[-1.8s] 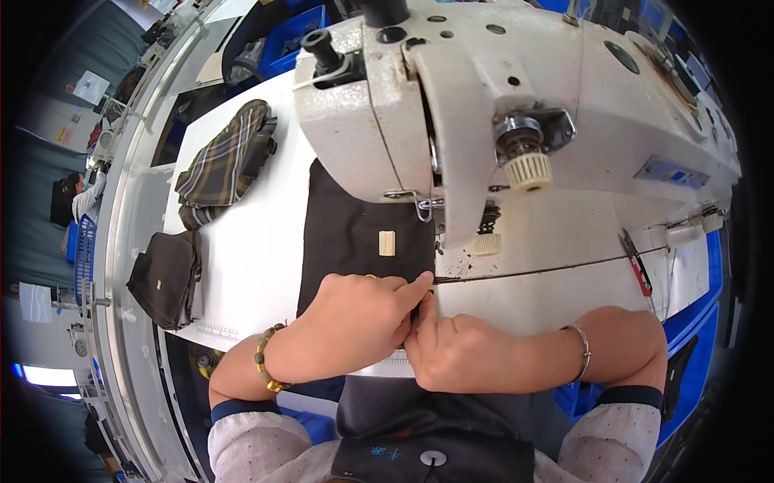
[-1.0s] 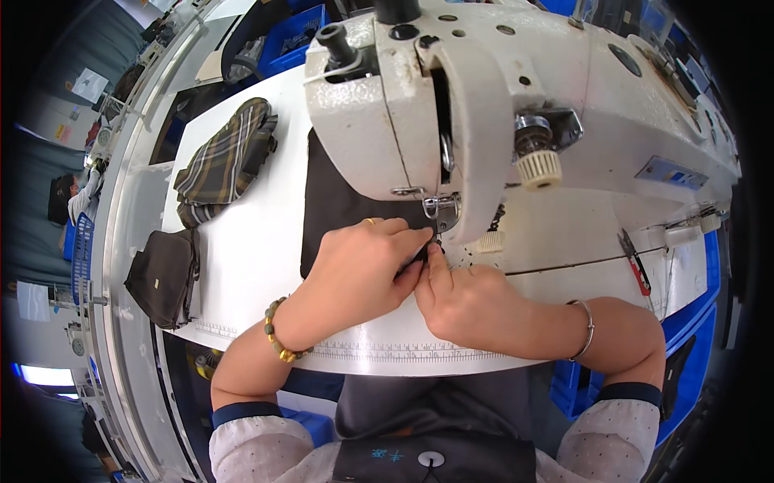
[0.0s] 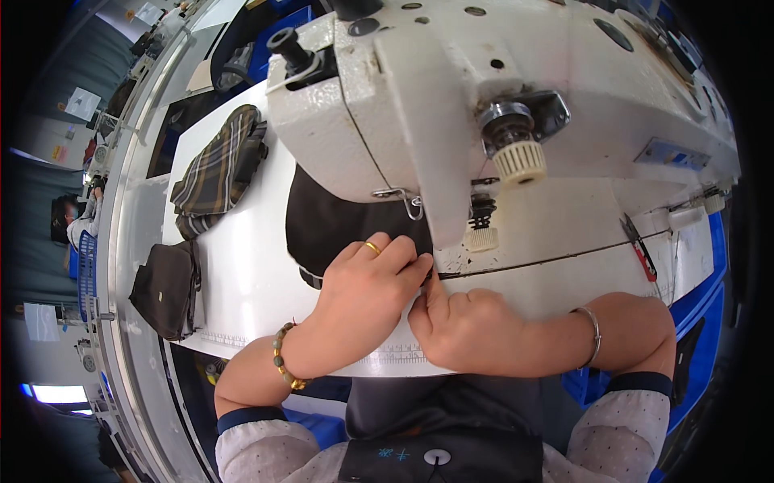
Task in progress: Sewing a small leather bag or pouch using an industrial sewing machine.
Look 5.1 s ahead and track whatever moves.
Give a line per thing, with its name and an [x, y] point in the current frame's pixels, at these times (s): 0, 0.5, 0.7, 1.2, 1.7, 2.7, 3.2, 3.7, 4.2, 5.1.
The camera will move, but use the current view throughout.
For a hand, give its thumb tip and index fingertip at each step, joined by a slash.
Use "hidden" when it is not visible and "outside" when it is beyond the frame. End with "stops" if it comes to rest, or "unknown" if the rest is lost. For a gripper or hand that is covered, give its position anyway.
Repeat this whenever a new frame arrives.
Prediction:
dark brown fabric panel with gold tag: [345, 220] [323, 200] [319, 192] [317, 182] [327, 195] [308, 197] [325, 230] [313, 219] [346, 300] [378, 333]
left hand: [403, 285]/[424, 264] [399, 251]/[414, 225] [394, 239]/[411, 218] [404, 230]/[410, 216] [405, 255]/[409, 238] [400, 257]/[414, 228] [410, 276]/[428, 250] [406, 249]/[422, 226] [355, 278]/[329, 263] [381, 292]/[371, 267]
right hand: [441, 315]/[439, 296] [443, 269]/[444, 259] [436, 282]/[429, 264] [436, 290]/[426, 267] [435, 291]/[425, 267] [436, 286]/[428, 266] [432, 308]/[424, 286] [435, 285]/[424, 262] [399, 300]/[422, 254] [410, 282]/[430, 280]

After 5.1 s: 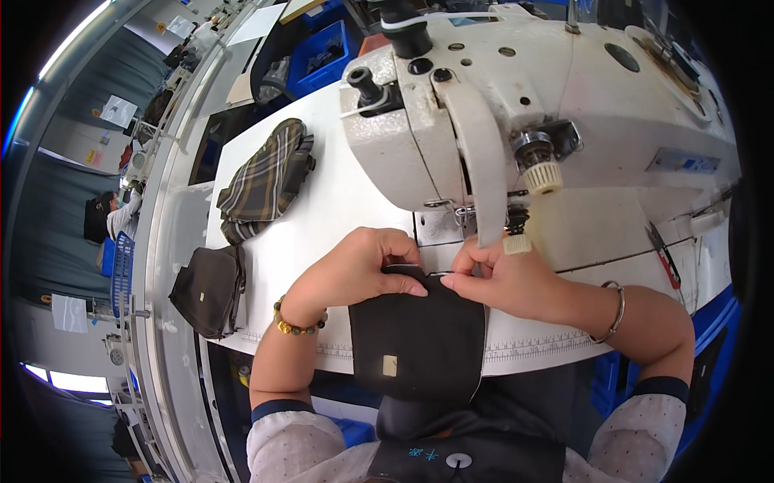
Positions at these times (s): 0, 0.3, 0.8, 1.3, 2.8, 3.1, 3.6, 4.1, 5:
dark brown fabric panel with gold tag: [418, 336] [419, 338] [414, 342] [389, 338] [368, 215] [365, 215] [369, 217] [371, 215] [376, 237]
left hand: [423, 297]/[414, 273] [431, 294]/[423, 279] [429, 296]/[433, 292] [434, 307]/[437, 302] [442, 264]/[449, 241] [429, 261]/[450, 245] [429, 266]/[451, 252] [431, 279]/[450, 261] [444, 278]/[450, 246]
right hand: [450, 287]/[469, 286] [448, 285]/[468, 287] [447, 294]/[465, 288] [462, 308]/[444, 303] [492, 250]/[480, 235] [486, 259]/[476, 247] [484, 293]/[463, 262] [497, 285]/[471, 249] [490, 276]/[474, 245]

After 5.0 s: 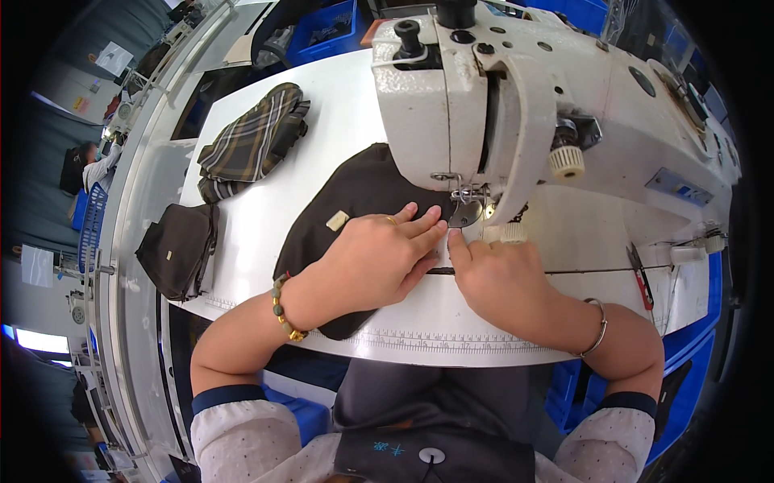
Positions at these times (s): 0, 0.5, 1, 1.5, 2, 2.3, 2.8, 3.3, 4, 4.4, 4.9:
dark brown fabric panel with gold tag: [360, 211] [382, 258] [391, 269] [394, 237] [364, 198] [353, 176] [361, 157] [356, 216] [348, 213] [386, 290] [659, 417]
left hand: [424, 262]/[434, 231] [415, 383]/[423, 320] [409, 365]/[414, 348] [421, 327]/[448, 289] [426, 269]/[449, 247] [427, 237]/[440, 220] [427, 224]/[436, 210] [441, 259]/[443, 225] [430, 247]/[432, 223] [440, 335]/[444, 326] outside
right hand: [470, 267]/[458, 234] [471, 266]/[458, 236] [444, 363]/[446, 348] [453, 349]/[453, 332] [461, 301]/[462, 277] [463, 281]/[454, 255] [467, 282]/[457, 253] [454, 319]/[464, 322] [443, 280]/[468, 274] [450, 304]/[454, 258] unknown

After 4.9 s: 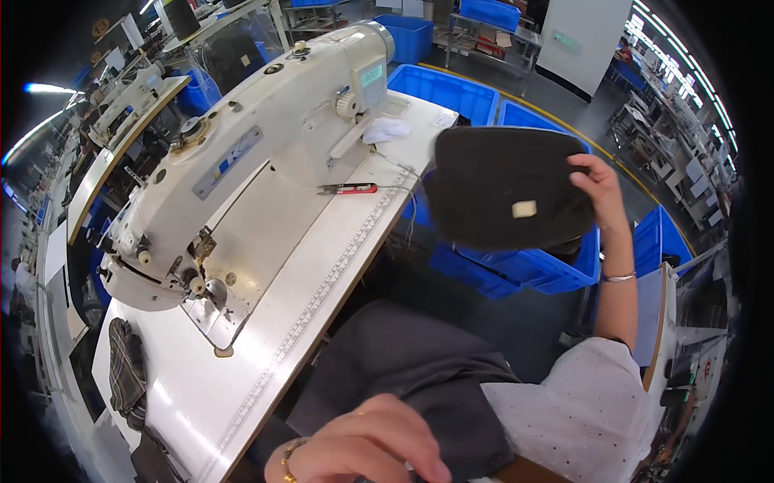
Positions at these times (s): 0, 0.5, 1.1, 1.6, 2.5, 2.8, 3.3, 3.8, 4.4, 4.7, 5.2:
plaid fabric panel: [126, 368] [126, 368] [126, 368] [114, 367] [214, 374] [226, 387] [228, 383] [220, 348] [212, 343] [216, 357] [241, 331]
dark brown fabric panel with gold tag: [155, 462] [155, 462] [155, 462] [155, 462] [155, 462] [156, 480] [156, 471] [202, 426] [223, 396] [240, 396] [248, 380]
left hand: outside/[401, 481] outside [157, 356]/[132, 353] [107, 375]/[110, 375] [252, 379]/[214, 356] [153, 447]/[149, 434] [133, 467]/[127, 465] [169, 396]/[162, 390] [217, 368]/[201, 361] [236, 389]/[224, 385] [235, 350]/[232, 350]
right hand: [569, 182]/[564, 164] [522, 189]/[521, 169] [265, 355]/[257, 348] [267, 364]/[258, 362] [242, 338]/[239, 328] [244, 338]/[235, 336] [242, 338]/[235, 336] [247, 346]/[235, 349] [237, 352]/[248, 338] [234, 349]/[240, 337] [243, 334]/[248, 325]

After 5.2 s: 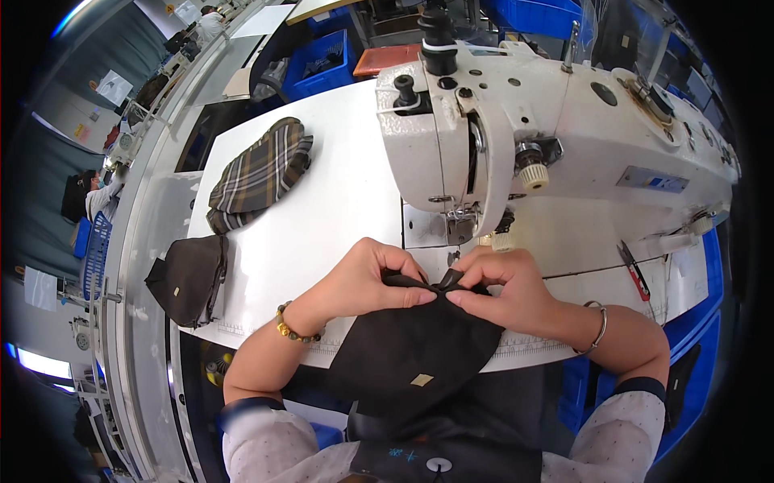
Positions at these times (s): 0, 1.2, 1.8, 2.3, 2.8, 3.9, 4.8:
plaid fabric panel: [445, 280] [443, 292] hidden hidden [470, 319] hidden hidden
dark brown fabric panel with gold tag: [415, 348] [420, 347] [419, 353] [411, 347] [396, 338] [413, 338] [416, 339]
left hand: [427, 298]/[421, 292] [432, 314]/[431, 305] [438, 306]/[439, 297] [424, 294]/[424, 289] [409, 270]/[406, 270] [409, 273]/[405, 270] [414, 281]/[411, 275]
right hand: [453, 296]/[466, 293] [452, 303]/[464, 301] [451, 307]/[459, 304] [450, 303]/[453, 305] [455, 296]/[448, 294] [458, 287]/[473, 289] [456, 291]/[465, 283]

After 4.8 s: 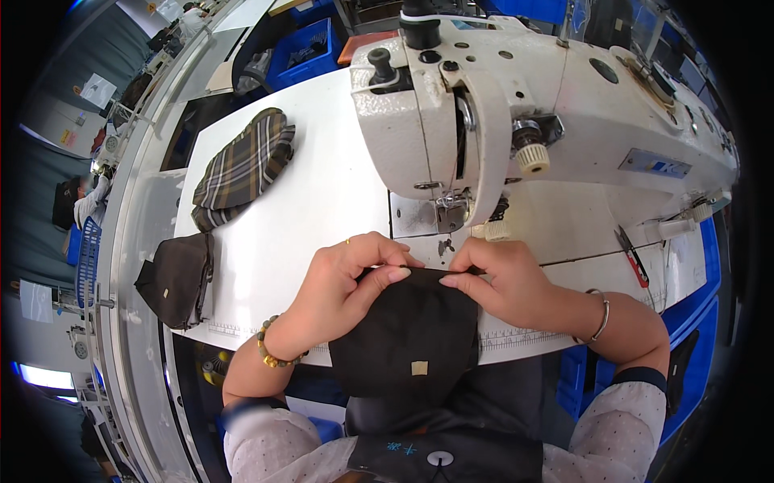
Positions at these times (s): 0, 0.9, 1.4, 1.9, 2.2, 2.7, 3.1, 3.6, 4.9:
plaid fabric panel: hidden [351, 325] [359, 299] [355, 294] [380, 271] [382, 282] [384, 277] [379, 283] [284, 282]
dark brown fabric panel with gold tag: [408, 336] [357, 270] [360, 251] [359, 238] [340, 234] [326, 224] [322, 225] [327, 225] [331, 233]
left hand: [403, 273]/[400, 267] [422, 219]/[424, 203] [426, 187]/[435, 165] [386, 237]/[413, 201] [387, 235]/[409, 222] [416, 227]/[419, 212] [405, 227]/[415, 213] [409, 230]/[425, 214] [421, 258]/[432, 238]
right hand: [448, 282]/[457, 273] [443, 274]/[437, 264] [455, 255]/[434, 233] [447, 254]/[450, 246] [452, 254]/[444, 241] [451, 277]/[430, 250] [455, 268]/[434, 236] [451, 267]/[445, 250] [454, 283]/[436, 265]

